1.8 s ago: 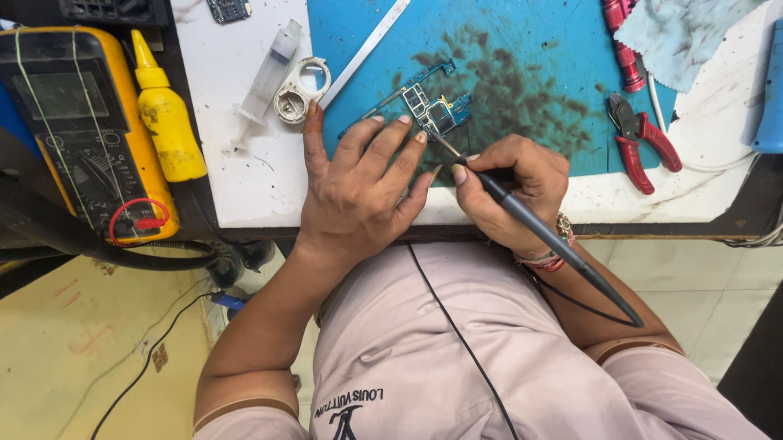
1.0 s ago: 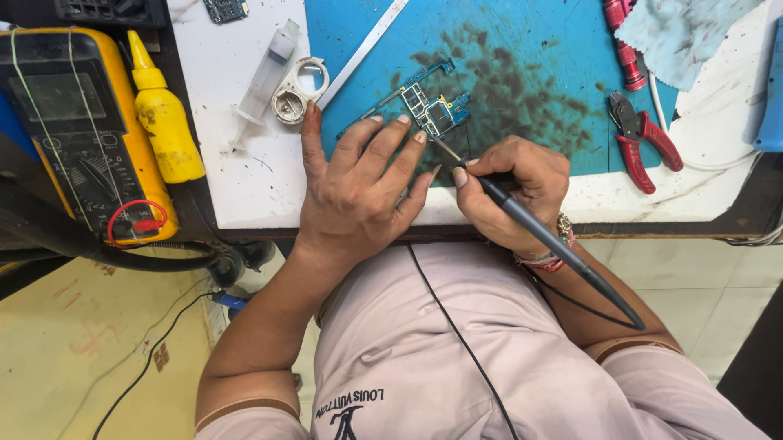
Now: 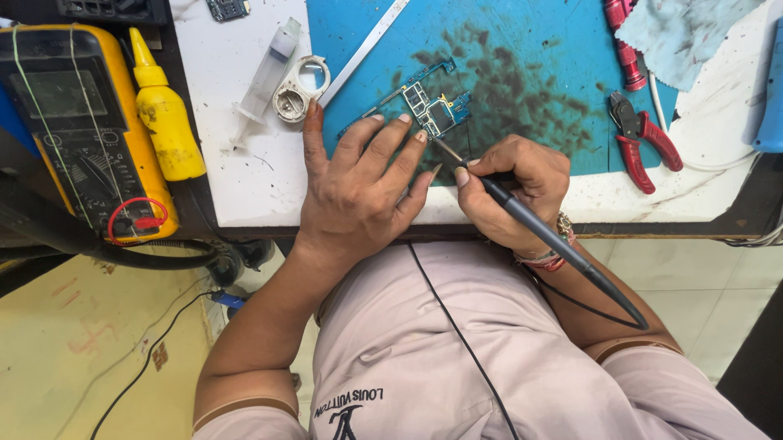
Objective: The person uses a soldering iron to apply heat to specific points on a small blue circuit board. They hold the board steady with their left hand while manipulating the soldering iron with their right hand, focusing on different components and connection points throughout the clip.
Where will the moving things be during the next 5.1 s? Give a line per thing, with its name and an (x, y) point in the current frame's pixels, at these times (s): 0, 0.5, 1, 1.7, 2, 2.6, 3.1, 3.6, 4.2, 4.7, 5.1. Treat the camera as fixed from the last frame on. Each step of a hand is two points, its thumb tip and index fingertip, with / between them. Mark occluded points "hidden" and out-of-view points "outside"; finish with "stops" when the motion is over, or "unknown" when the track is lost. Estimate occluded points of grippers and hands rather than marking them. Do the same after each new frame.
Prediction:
right hand: (463, 168)/(481, 169) (473, 161)/(497, 153) (471, 180)/(487, 175) stops

